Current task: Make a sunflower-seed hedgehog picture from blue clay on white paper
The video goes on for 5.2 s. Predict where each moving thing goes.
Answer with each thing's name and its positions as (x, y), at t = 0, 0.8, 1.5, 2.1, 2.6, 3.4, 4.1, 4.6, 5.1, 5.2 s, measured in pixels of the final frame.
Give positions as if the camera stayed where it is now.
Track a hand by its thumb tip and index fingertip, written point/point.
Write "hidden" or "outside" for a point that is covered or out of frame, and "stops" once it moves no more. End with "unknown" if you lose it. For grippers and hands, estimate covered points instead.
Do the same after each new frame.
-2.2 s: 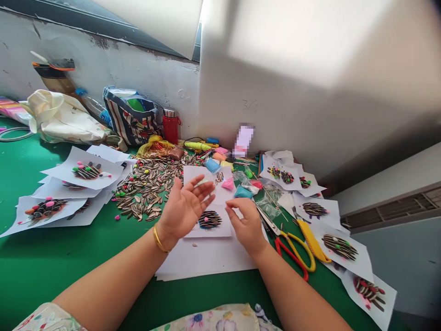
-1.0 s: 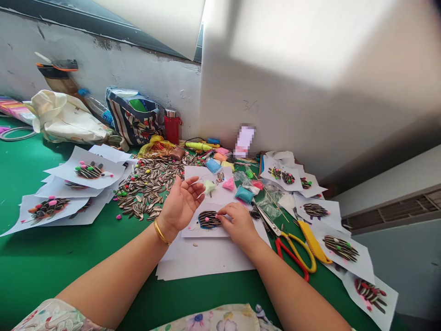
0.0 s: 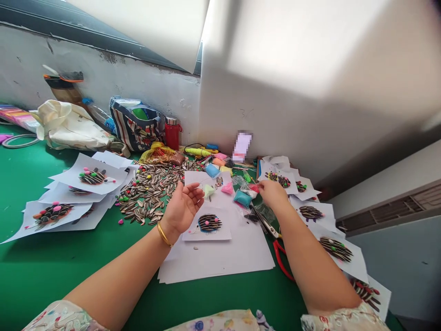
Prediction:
small bag of red clay: (256, 188) (225, 205) (228, 217) (230, 219) (233, 214) (231, 206) (234, 204) stops
tiny red clay ball: hidden hidden hidden hidden (214, 204) (210, 198) (212, 205) (225, 217) hidden hidden
left hand: (181, 182)/(197, 184) (215, 202)/(217, 198) (221, 217)/(223, 213) (220, 215)/(222, 216) (217, 206)/(216, 209) (212, 196)/(210, 204) (214, 199)/(213, 212) (227, 212)/(221, 223) (206, 193)/(228, 202) (204, 192)/(227, 200)
right hand: (260, 189)/(257, 186) (227, 213)/(225, 200) (228, 217)/(223, 216) (228, 218)/(225, 217) (231, 213)/(229, 212) (234, 206)/(231, 198) (227, 221)/(222, 210) (225, 222)/(221, 215) (227, 224)/(221, 221) (218, 228)/(212, 227)

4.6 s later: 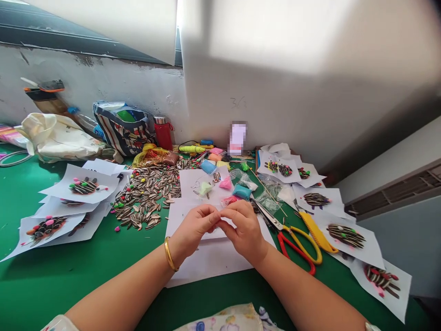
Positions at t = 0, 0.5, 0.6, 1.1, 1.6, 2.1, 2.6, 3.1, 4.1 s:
tiny red clay ball: (220, 215) hidden hidden hidden hidden hidden (217, 213) (206, 216) (205, 221)
left hand: (221, 210)/(217, 222) (198, 192)/(222, 199) (196, 191)/(221, 197) (182, 189)/(208, 188) (182, 190)/(209, 187) (189, 192)/(217, 192) (166, 180)/(190, 179) (170, 182)/(192, 182) (170, 182)/(191, 183)
right hand: (221, 220)/(216, 213) (222, 222)/(215, 220) (214, 228)/(206, 227) (202, 246)/(195, 225) (204, 241)/(196, 226) (211, 228)/(206, 228) (218, 214)/(215, 213) (207, 214)/(205, 215) (208, 216)/(204, 217)

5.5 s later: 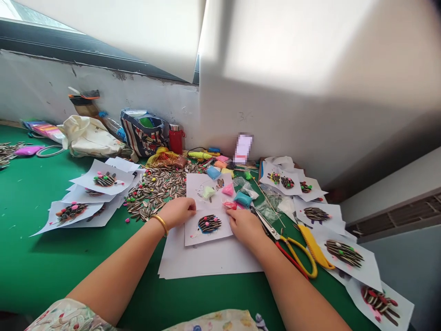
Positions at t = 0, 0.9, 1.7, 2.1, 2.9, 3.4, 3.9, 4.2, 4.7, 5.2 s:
sunflower-seed hedgehog picture on white paper: (209, 223) (180, 225) (89, 176) stops
tiny pink clay ball: (216, 220) (186, 214) hidden hidden hidden hidden hidden hidden hidden hidden
tiny red clay ball: (207, 223) (180, 223) hidden hidden hidden hidden hidden hidden hidden hidden
left hand: (193, 213)/(194, 214) (163, 228)/(158, 230) (68, 181)/(61, 190) (58, 186)/(51, 189) (182, 219)/(182, 221) (191, 248)/(189, 251) (165, 203)/(166, 207) (168, 269)/(173, 269) unknown

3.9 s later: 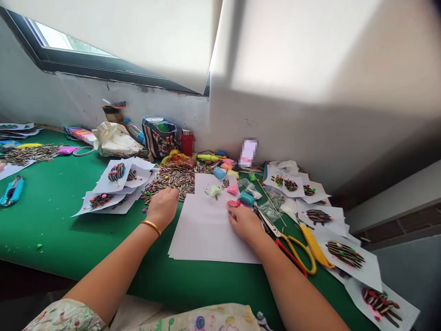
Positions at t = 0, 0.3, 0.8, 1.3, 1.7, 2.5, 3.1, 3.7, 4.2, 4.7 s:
small bag of red clay: (234, 203) (234, 203) (234, 203) (235, 198) (235, 194) (236, 190) (239, 186) stops
blank white paper sheet: (214, 229) (214, 229) (214, 229) (214, 229) (214, 229) (214, 229) (214, 229) (211, 214) (208, 209) (204, 231)
left hand: (177, 196)/(178, 200) (179, 249)/(183, 251) unknown
right hand: (231, 215)/(229, 212) (231, 215)/(229, 211) (235, 209)/(232, 207) (234, 210)/(231, 202) (233, 209)/(230, 200) (233, 206)/(234, 196) (228, 210)/(221, 205) (247, 196)/(244, 192) (268, 196)/(265, 196) (249, 212)/(239, 213)

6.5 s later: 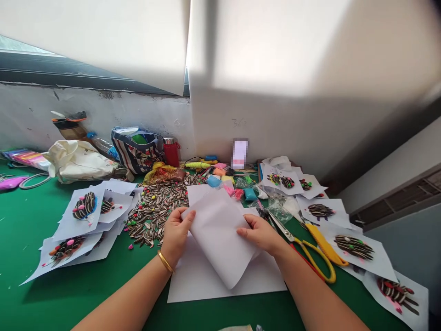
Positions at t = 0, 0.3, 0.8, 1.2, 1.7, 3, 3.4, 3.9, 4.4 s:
blank white paper sheet: (222, 235) (224, 240) (224, 239) (222, 233) (223, 231) (223, 231) (223, 238) (231, 260) (223, 229)
left hand: (195, 211)/(191, 208) (197, 211)/(199, 202) (209, 218)/(204, 221) (203, 214)/(199, 218) (203, 215)/(197, 220) (203, 215)/(197, 220) (204, 218)/(199, 221) (206, 219)/(206, 226) (213, 226)/(214, 216)
right hand: (237, 231)/(236, 226) (243, 236)/(237, 232) (249, 233)/(251, 231) (248, 221)/(250, 218) (249, 217)/(248, 213) (250, 216)/(249, 213) (250, 227)/(250, 226) (240, 241)/(244, 244) (234, 221)/(233, 225)

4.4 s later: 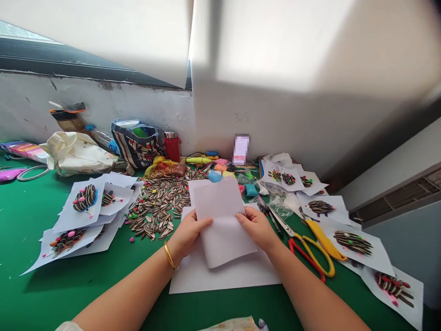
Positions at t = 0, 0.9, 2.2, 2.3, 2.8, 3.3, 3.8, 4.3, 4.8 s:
blank white paper sheet: (224, 223) (228, 223) (225, 226) (225, 226) (225, 228) (224, 231) (228, 218) (230, 212) (235, 204)
left hand: (215, 219)/(215, 210) (209, 214)/(205, 216) (204, 209)/(204, 208) (203, 208)/(203, 210) (201, 206)/(201, 206) (194, 201)/(194, 206) (210, 214)/(211, 218) (212, 215)/(213, 222) (213, 216)/(209, 224)
right hand: (236, 215)/(235, 219) (239, 214)/(237, 215) (235, 218)/(233, 218) (236, 218)/(233, 218) (235, 220)/(232, 220) (234, 222)/(232, 223) (240, 212)/(235, 212) (243, 208)/(238, 207) (248, 205)/(244, 202)

